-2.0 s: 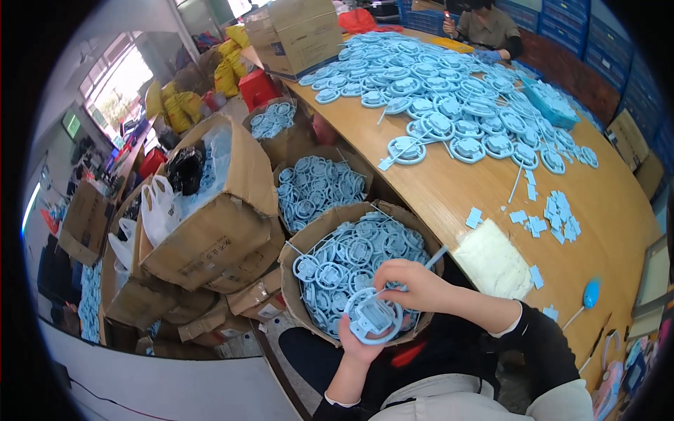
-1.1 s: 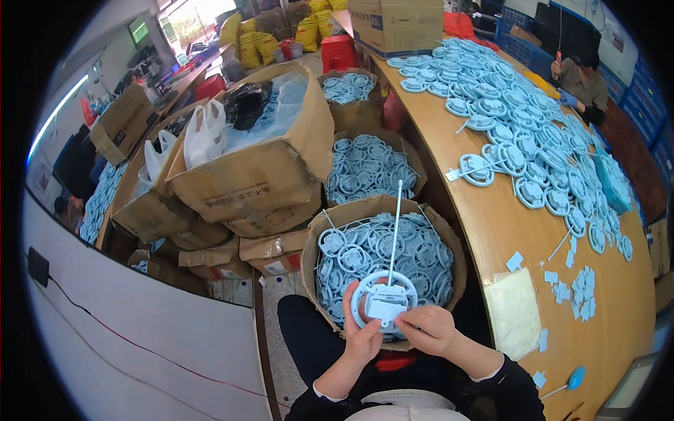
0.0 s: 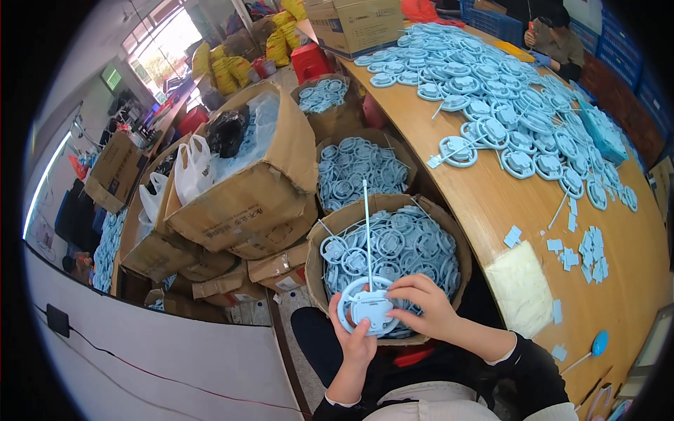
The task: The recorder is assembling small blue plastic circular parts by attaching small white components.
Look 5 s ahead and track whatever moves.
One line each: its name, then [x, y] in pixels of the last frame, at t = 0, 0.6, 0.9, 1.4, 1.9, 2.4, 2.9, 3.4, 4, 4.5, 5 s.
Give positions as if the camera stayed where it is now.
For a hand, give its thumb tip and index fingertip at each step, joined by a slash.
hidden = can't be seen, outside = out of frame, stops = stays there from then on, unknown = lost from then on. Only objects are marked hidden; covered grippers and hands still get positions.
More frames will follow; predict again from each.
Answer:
blue steering-wheel remote with antenna: [370, 306] [380, 299] [424, 291] hidden hidden hidden hidden hidden hidden hidden hidden
blue steering-wheel remote with antenna: hidden hidden hidden hidden hidden [390, 280] [388, 275] [374, 291] [374, 311] [367, 328] [374, 319]
small blue battery cover: [371, 310] [380, 301] [424, 294] hidden hidden hidden hidden hidden hidden hidden hidden
small blue battery cover: hidden hidden hidden hidden hidden hidden hidden [541, 257] [499, 253] [382, 310] [382, 319]
left hand: [367, 321]/[339, 293] [376, 311]/[365, 287] [372, 301]/[380, 294] [355, 276]/[348, 270] [385, 311]/[368, 299] [375, 313]/[364, 297] [382, 275]/[380, 278] [367, 298]/[371, 286] [342, 279]/[362, 299] [343, 289]/[353, 304] [339, 293]/[356, 289]
right hand: [394, 315]/[393, 298] [382, 314]/[389, 288] [425, 290]/[425, 277] [519, 136]/[536, 135] [555, 313]/[580, 287] [566, 294]/[574, 278] [557, 287]/[569, 264] [545, 267]/[550, 261] [500, 265]/[501, 256] [385, 312]/[381, 311] [386, 314]/[384, 309]

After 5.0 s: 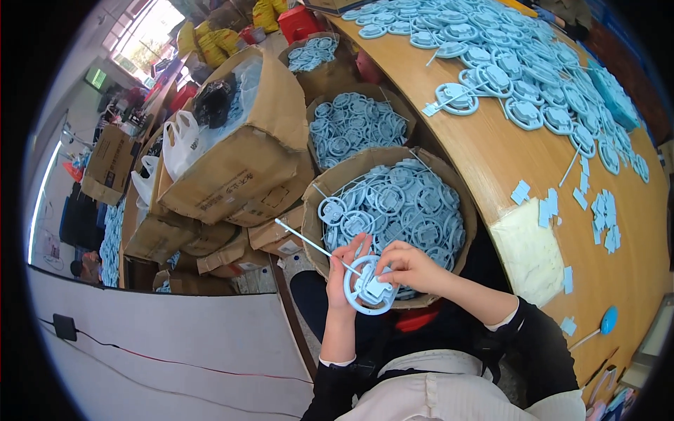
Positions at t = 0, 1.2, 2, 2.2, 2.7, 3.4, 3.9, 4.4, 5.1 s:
blue steering-wheel remote with antenna: [371, 284] [376, 272] [378, 270] [375, 275] [373, 265] [380, 260] [417, 254] hidden hidden
small blue battery cover: [378, 284] [382, 274] [382, 269] [378, 276] [377, 267] [384, 263] [418, 259] hidden hidden
left hand: [331, 258]/[349, 252] [336, 261]/[356, 250] [385, 280]/[361, 245] [379, 286]/[359, 250] [380, 282]/[370, 259] [380, 275]/[368, 254] [374, 258]/[375, 251] [377, 254]/[377, 252] [386, 263]/[386, 265]
right hand: [383, 279]/[381, 274] [389, 264]/[390, 255] [384, 262]/[389, 242] [380, 273]/[388, 251] [375, 271]/[386, 251] [377, 262]/[391, 248] [416, 243]/[429, 223] [586, 39]/[595, 56] unknown

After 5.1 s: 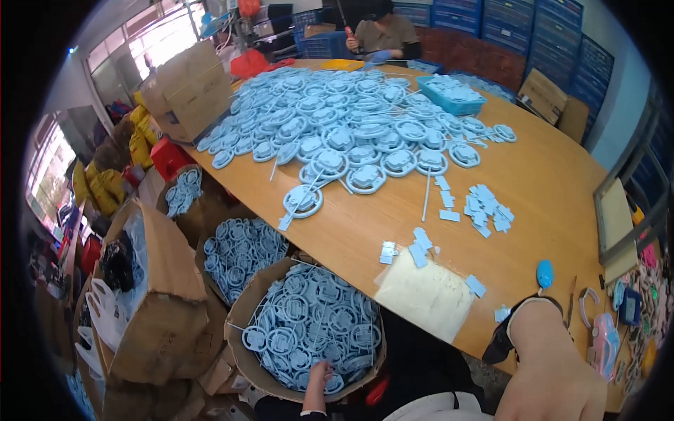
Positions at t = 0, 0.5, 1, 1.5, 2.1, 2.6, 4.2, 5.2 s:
blue steering-wheel remote with antenna: hidden hidden [303, 325] [304, 337] [298, 352] [298, 364] [313, 360] hidden
small blue battery cover: [388, 253] [393, 251] [399, 248] [316, 329] [297, 364] [302, 373] [313, 365] hidden
left hand: [327, 361]/[328, 362] [323, 344]/[303, 339] [297, 324]/[297, 322] [302, 352]/[286, 334] [334, 372]/[287, 349] [338, 383]/[289, 364] [330, 377]/[303, 361] [331, 359]/[329, 359]

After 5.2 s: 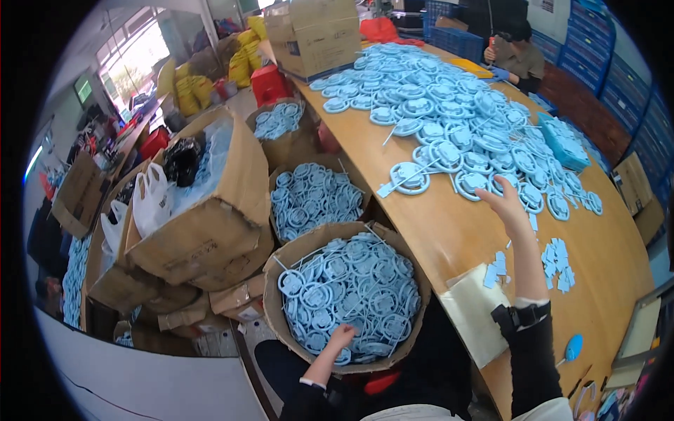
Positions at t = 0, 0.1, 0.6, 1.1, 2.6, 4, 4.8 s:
blue steering-wheel remote with antenna: hidden hidden [372, 268] [331, 278] [360, 304] [373, 305] [400, 306]
small blue battery cover: [500, 262] [500, 262] [500, 262] [496, 262] [446, 260] [383, 311] [402, 309]
left hand: [357, 330]/[353, 329] [362, 321]/[357, 317] [383, 277]/[369, 264] [330, 280]/[324, 276] [362, 319]/[334, 289] [372, 331]/[346, 306] [378, 322]/[366, 296]
right hand: [479, 191]/[493, 180] [488, 210]/[503, 195] [495, 238]/[504, 226] [494, 273]/[498, 258] [453, 274]/[451, 262] [407, 343]/[397, 330] [402, 311]/[403, 294]

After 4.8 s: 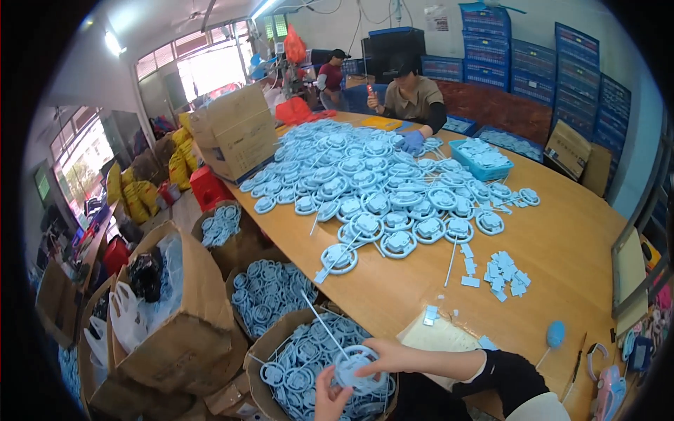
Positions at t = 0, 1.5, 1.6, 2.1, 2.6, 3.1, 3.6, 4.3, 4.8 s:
blue steering-wheel remote with antenna: hidden [330, 351] [327, 360] [313, 405] [327, 401] [336, 408] [327, 408] stops
small blue battery cover: [470, 281] [470, 281] [470, 281] [462, 280] [381, 358] [325, 410] stops
left hand: [348, 388]/[330, 369] [326, 356]/[323, 357] [322, 367]/[320, 363] [299, 394]/[308, 383] [306, 391]/[321, 372] [297, 400]/[299, 376] [316, 416]/[306, 387] outside/[304, 389] outside/[304, 392]
right hand: [357, 374]/[357, 359] [492, 329]/[496, 316] [484, 326]/[490, 311] [465, 289]/[469, 277] [407, 356]/[402, 351] [357, 413]/[343, 411] [361, 415]/[348, 411] stops

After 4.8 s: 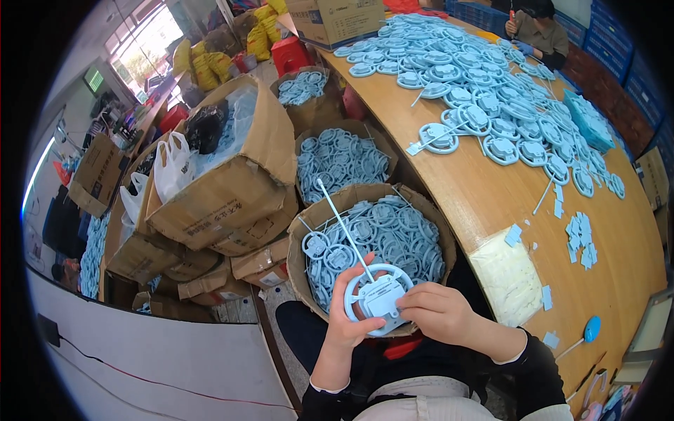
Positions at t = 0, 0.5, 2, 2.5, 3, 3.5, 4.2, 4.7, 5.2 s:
blue steering-wheel remote with antenna: [380, 300] [390, 304] [539, 82] hidden hidden hidden hidden hidden hidden
blue steering-wheel remote with antenna: hidden hidden hidden hidden hidden hidden [362, 244] [375, 261] [394, 283]
small blue battery cover: [383, 302] [391, 305] [538, 83] hidden hidden hidden hidden hidden hidden
small blue battery cover: [547, 297] [547, 297] [547, 297] [547, 297] [553, 297] [555, 295] [563, 284] [400, 262] [405, 258]
left hand: [385, 324]/[363, 270] [383, 325]/[372, 274] [366, 295]/[365, 282] [407, 292]/[409, 284] [455, 274]/[457, 269] [446, 244]/[447, 240] [355, 243]/[359, 234] [371, 291]/[350, 246] [380, 277]/[376, 259]
right hand: [415, 318]/[409, 311] [408, 307]/[411, 264] [551, 104]/[552, 119] [536, 287]/[559, 261] [533, 300]/[546, 285] [534, 298]/[546, 291] [540, 280]/[541, 283] [406, 270]/[407, 254] [406, 263]/[402, 245]

